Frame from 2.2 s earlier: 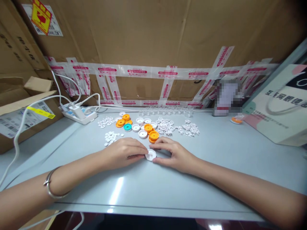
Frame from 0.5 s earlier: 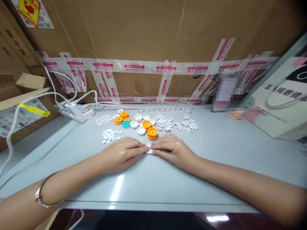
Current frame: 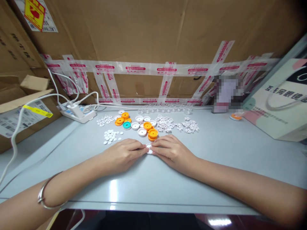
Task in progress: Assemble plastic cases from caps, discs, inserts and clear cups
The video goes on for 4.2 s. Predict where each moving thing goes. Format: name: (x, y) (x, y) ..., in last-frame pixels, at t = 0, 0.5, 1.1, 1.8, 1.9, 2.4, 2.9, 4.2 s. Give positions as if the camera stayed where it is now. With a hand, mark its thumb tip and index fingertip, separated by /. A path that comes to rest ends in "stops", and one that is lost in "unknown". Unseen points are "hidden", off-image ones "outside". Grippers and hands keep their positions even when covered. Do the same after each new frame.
small white disc: hidden hidden (142, 141) (146, 149) (146, 148) (149, 147) hidden hidden
left hand: (141, 155)/(151, 151) (124, 129)/(126, 130) (139, 142)/(141, 142) (145, 149)/(143, 151) (146, 149)/(142, 151) (146, 145)/(144, 148) (118, 131)/(117, 132) (150, 155)/(149, 145)
right hand: (153, 153)/(149, 152) (154, 153)/(149, 151) (154, 154)/(148, 152) (153, 155)/(149, 153) (153, 155)/(148, 153) (153, 155)/(149, 153) (153, 158)/(149, 153) (157, 147)/(153, 147)

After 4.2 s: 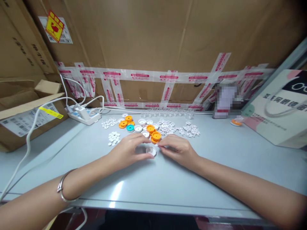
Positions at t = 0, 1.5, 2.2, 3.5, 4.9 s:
white round cap: (152, 152) (151, 152) (152, 154) (153, 156) (154, 159)
orange round cap: (156, 136) (156, 136) (157, 137) (146, 149) (153, 154)
left hand: (154, 156)/(153, 147) (150, 156)/(152, 149) (155, 138)/(158, 139) (145, 153)/(151, 145) (151, 157)/(159, 155)
right hand: (160, 149)/(157, 148) (158, 154)/(153, 154) (170, 137)/(165, 136) (154, 162)/(151, 153) (155, 162)/(151, 153)

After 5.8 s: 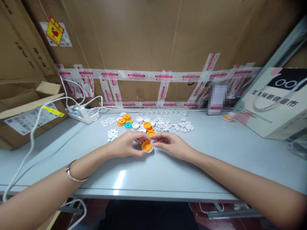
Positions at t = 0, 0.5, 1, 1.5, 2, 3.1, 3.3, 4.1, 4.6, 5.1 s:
white slotted insert stem: hidden hidden hidden (165, 130) (162, 129) (143, 129) (142, 129) (144, 130) (148, 133) (149, 135)
white perforated insert basket: hidden hidden hidden hidden hidden (182, 129) (180, 128) (155, 130) (152, 134) (152, 135)
left hand: (145, 151)/(151, 143) (151, 150)/(151, 138) (146, 148)/(153, 141) (148, 150)/(154, 141) (150, 139)/(153, 131) (145, 130)/(145, 129) (145, 131)/(142, 130) (145, 131)/(147, 125) (148, 135)/(152, 129) (147, 136)/(155, 132)
right hand: (153, 146)/(150, 140) (155, 142)/(151, 145) (165, 128)/(165, 131) (166, 131)/(164, 132) (161, 128)/(160, 130) (182, 131)/(181, 129) (182, 129)/(182, 131) (156, 129)/(154, 127) (152, 131)/(150, 131) (151, 136)/(151, 133)

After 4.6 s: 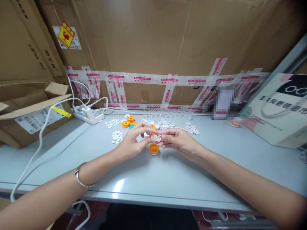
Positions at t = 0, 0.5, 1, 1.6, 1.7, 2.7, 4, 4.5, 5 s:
white slotted insert stem: (155, 137) (156, 139) (157, 140) (155, 134) (156, 135) (149, 129) (155, 134) stops
white perforated insert basket: (159, 138) (159, 140) (160, 140) (157, 136) (158, 136) (149, 130) (155, 134) hidden hidden
second white perforated insert basket: hidden hidden hidden hidden hidden (173, 133) (157, 135) stops
left hand: (155, 139)/(159, 134) (154, 140)/(162, 136) (156, 142)/(160, 138) (154, 135)/(155, 136) (155, 136)/(156, 135) (152, 132)/(148, 127) (157, 137)/(159, 133) (157, 139)/(157, 135) (159, 140)/(157, 135)
right hand: (159, 136)/(157, 135) (158, 140)/(158, 138) (156, 142)/(158, 139) (160, 139)/(159, 135) (160, 137)/(159, 136) (175, 135)/(171, 132) (159, 139)/(156, 133) (159, 140)/(158, 136) (159, 140)/(156, 138)

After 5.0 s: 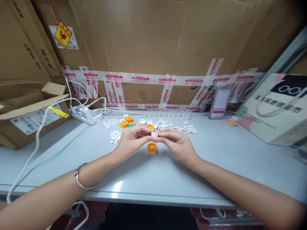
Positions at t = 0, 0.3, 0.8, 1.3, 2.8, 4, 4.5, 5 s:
white slotted insert stem: (154, 135) (155, 136) (155, 139) (155, 139) (155, 140) (152, 133) (152, 141) (152, 143)
second white perforated insert basket: (155, 135) (155, 136) (155, 139) (155, 139) (156, 140) (152, 133) (152, 141) (152, 142)
left hand: (156, 139)/(155, 135) (157, 140)/(155, 135) (156, 142)/(153, 138) (156, 143)/(154, 137) (154, 143)/(156, 139) (154, 137)/(153, 134) (153, 143)/(153, 143) (154, 144)/(152, 146)
right hand: (157, 139)/(154, 137) (157, 141)/(156, 136) (157, 144)/(156, 140) (158, 144)/(155, 136) (158, 141)/(156, 135) (160, 134)/(162, 133) (153, 152)/(156, 141) (152, 151)/(156, 140)

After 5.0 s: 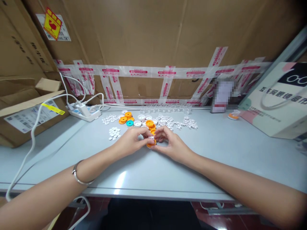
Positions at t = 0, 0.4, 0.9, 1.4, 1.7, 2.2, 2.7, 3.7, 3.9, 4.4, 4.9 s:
orange round cap: (152, 144) (152, 144) (152, 143) (151, 142) (151, 142) (151, 142) (150, 132) (153, 133) (153, 133) (151, 134) (150, 135)
white slotted insert stem: (152, 139) (152, 139) (151, 138) (152, 138) (152, 138) (152, 138) (150, 126) (155, 125) (155, 125) (154, 125) (154, 129)
second white perforated insert basket: (152, 138) (152, 139) (151, 138) (152, 138) (152, 138) (152, 138) (150, 126) (155, 125) (155, 125) (154, 125) (154, 129)
clear plastic cup: (188, 111) (188, 111) (188, 111) (188, 111) (188, 111) (187, 109) (190, 97) (155, 119) (154, 119) (153, 121) (154, 126)
left hand: (153, 140)/(152, 142) (153, 141)/(150, 142) (154, 141)/(153, 138) (153, 152)/(152, 136) (154, 152)/(151, 138) (155, 149)/(152, 140) (153, 136)/(151, 130) (155, 137)/(161, 131) (155, 136)/(160, 128) (153, 137)/(158, 133) (155, 140)/(158, 133)
right hand: (151, 147)/(155, 136) (151, 146)/(155, 136) (151, 146)/(154, 136) (180, 115)/(181, 111) (194, 103)/(199, 105) (184, 110)/(194, 107) (188, 98)/(195, 94) (159, 127)/(152, 114) (158, 127)/(152, 114) (156, 131)/(150, 119) (153, 135)/(155, 126)

